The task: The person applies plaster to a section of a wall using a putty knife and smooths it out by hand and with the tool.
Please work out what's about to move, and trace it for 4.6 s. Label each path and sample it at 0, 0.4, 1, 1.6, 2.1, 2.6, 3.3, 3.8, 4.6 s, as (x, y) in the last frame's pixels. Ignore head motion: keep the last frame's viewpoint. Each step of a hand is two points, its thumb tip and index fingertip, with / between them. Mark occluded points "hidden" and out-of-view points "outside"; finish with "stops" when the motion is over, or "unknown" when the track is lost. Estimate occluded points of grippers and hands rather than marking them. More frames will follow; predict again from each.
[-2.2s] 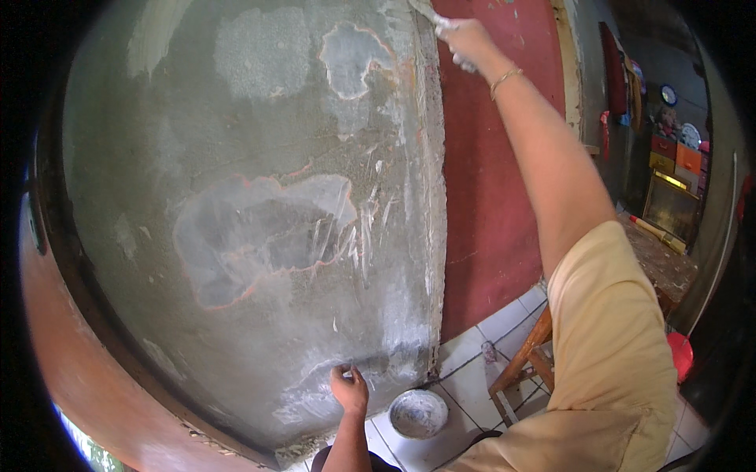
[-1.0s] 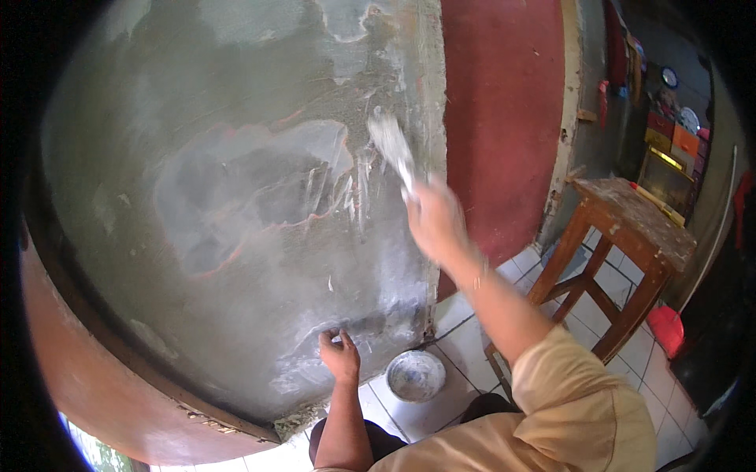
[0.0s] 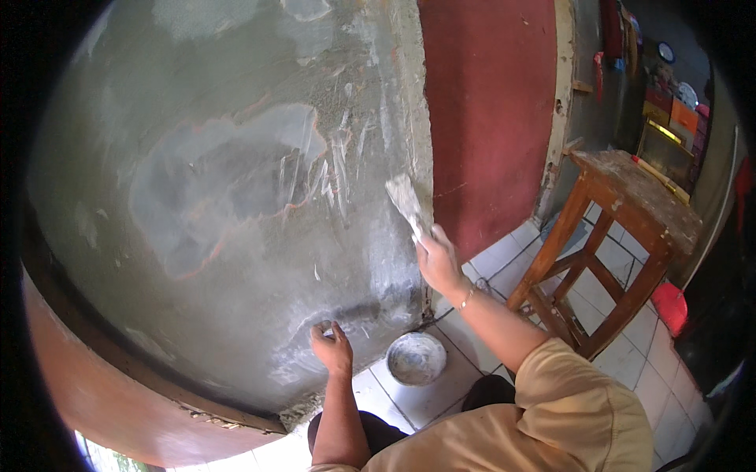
plaster-coated putty knife: (411, 212) (411, 54) (414, 147) (414, 227) (418, 19) (436, 211) (435, 122) (433, 127) (423, 81)
left hand: (335, 323)/(328, 325) (335, 322)/(329, 324) (333, 327)/(328, 328) (336, 327)/(329, 328) (336, 324)/(331, 326) (280, 327)/(257, 342) (310, 317)/(257, 334) (315, 316)/(260, 332) (319, 313)/(262, 332)
right hand: (421, 241)/(416, 223) (417, 97)/(418, 100) (418, 179)/(417, 172) (425, 251)/(422, 240) (414, 31)/(411, 17) (440, 236)/(438, 222) (445, 152)/(444, 150) (443, 151)/(442, 151) (443, 114)/(438, 108)

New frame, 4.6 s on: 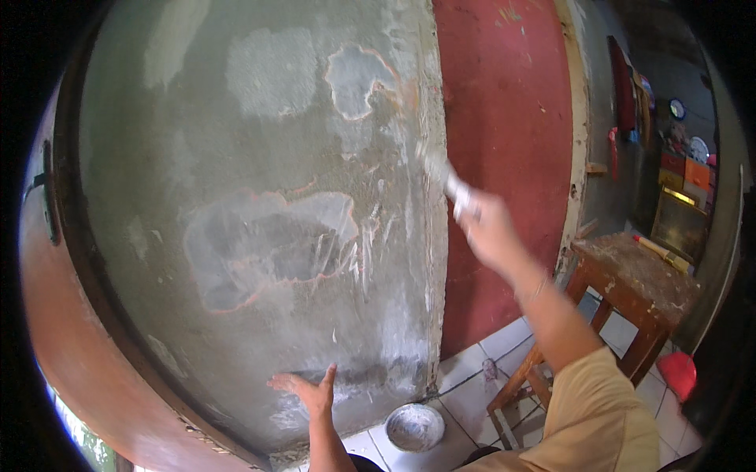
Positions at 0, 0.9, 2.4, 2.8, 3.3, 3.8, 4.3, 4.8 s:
plaster-coated putty knife: (448, 179) (395, 22) (413, 87) (423, 77) (449, 377) (435, 430) (439, 430) (440, 434)
left hand: (333, 369)/(276, 374) (342, 369)/(283, 371) (339, 369)/(281, 375) (338, 372)/(284, 371) (377, 400)/(368, 405) (382, 406)/(383, 417) (371, 402)/(368, 410) (334, 392)/(337, 399)
right hand: (462, 210)/(458, 205) (407, 47)/(410, 51) (421, 108)/(428, 112) (438, 104)/(430, 89) (465, 399)/(460, 384) (451, 438)/(447, 430) (453, 439)/(450, 435) (454, 439)/(455, 435)

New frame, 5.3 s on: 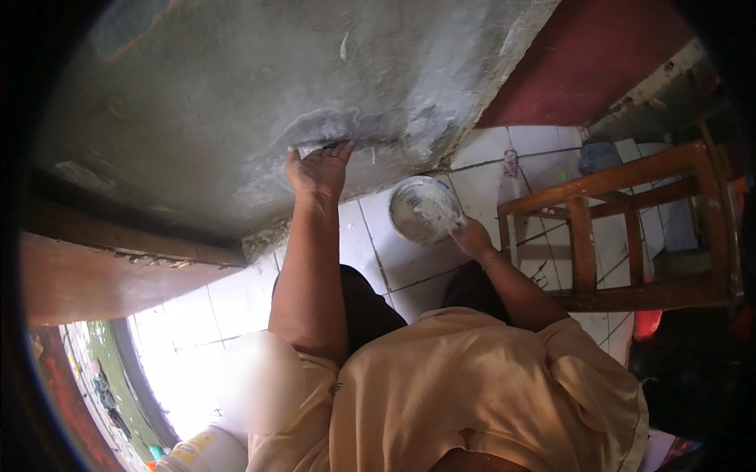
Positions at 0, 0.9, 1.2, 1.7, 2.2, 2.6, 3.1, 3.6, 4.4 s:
plaster-coated putty knife: (442, 217) (402, 201) (446, 202) (431, 220) (422, 231) stops
left hand: (289, 148)/(325, 141) (261, 166)/(306, 160) (260, 165)/(306, 160) (262, 161)/(304, 161) (295, 156)/(303, 160) (295, 155)/(307, 168) (206, 256)/(213, 253) (309, 388)/(308, 391) (324, 110)/(314, 36)
right hand: (452, 230)/(457, 222) (409, 224)/(419, 216) (455, 231)/(460, 219) (441, 241)/(441, 229) (440, 200)/(428, 202) (428, 204)/(434, 203) (469, 207)/(469, 211) (439, 225)/(436, 229) (452, 219)/(454, 222)

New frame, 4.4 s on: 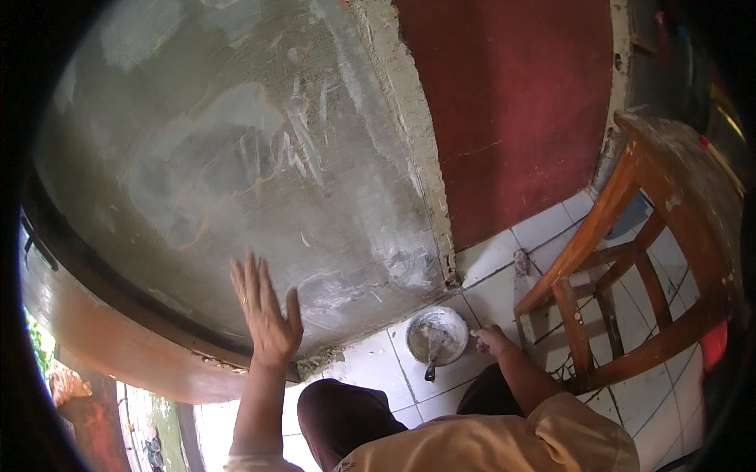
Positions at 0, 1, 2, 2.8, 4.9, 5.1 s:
plaster-coated putty knife: (433, 352) (433, 352) (435, 350) (438, 334) (448, 319) (458, 309)
left hand: (288, 288)/(265, 256) (390, 89)/(373, 40) (313, 278)/(282, 266) (375, 312)/(369, 318) (439, 359)/(433, 350) (440, 365)/(434, 355)
right hand: (472, 331)/(477, 333) (476, 348)/(493, 339) (431, 361)/(438, 360) (451, 338)/(456, 341) (478, 299)/(475, 307) (501, 290)/(493, 299)

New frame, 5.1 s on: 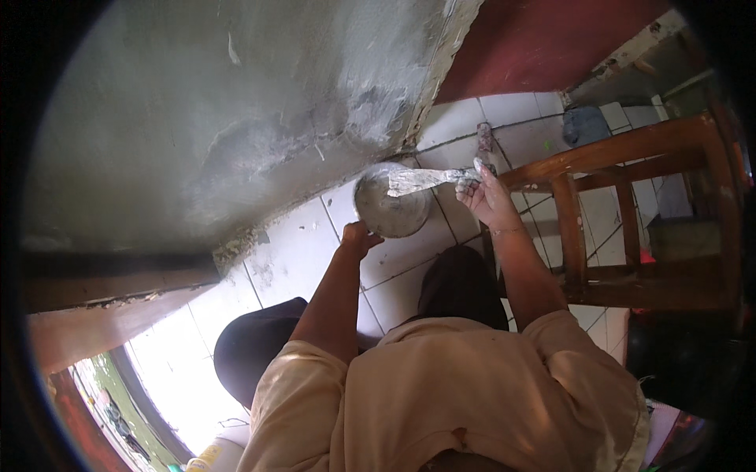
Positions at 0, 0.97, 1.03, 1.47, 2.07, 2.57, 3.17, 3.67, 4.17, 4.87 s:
plaster-coated putty knife: (435, 178) (389, 205) (424, 200) (445, 172) (563, 76) hidden hidden hidden hidden hidden
round plaster bowl: (393, 201) (375, 210) (400, 207) stops
left hand: (384, 243)/(376, 229) (367, 205)/(361, 211) (366, 187)/(360, 198) unknown
right hand: (479, 162)/(468, 172) (439, 188)/(435, 193) (452, 183)/(446, 189) (491, 170)/(475, 171) (627, 124)/(606, 89) unknown

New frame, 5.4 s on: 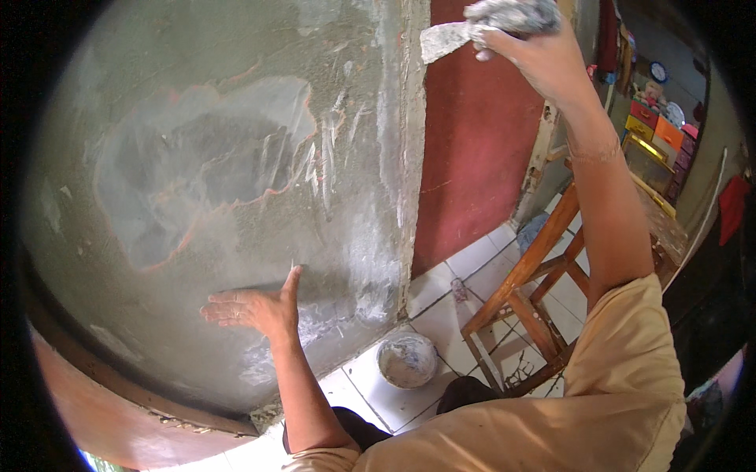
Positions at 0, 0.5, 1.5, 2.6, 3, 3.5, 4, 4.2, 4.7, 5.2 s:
plaster-coated putty knife: (478, 27) (465, 60) (479, 27) (328, 95) (432, 32) (315, 71) (395, 41) (383, 39) (319, 78) (406, 53)
right hand: (479, 31)/(477, 21) (460, 72)/(467, 61) (483, 30)/(480, 16) (346, 93)/(344, 87) (410, 35)/(424, 32) (351, 66)/(356, 55) (396, 44)/(390, 34) (389, 40)/(388, 30) (353, 65)/(347, 58) (408, 48)/(408, 34)

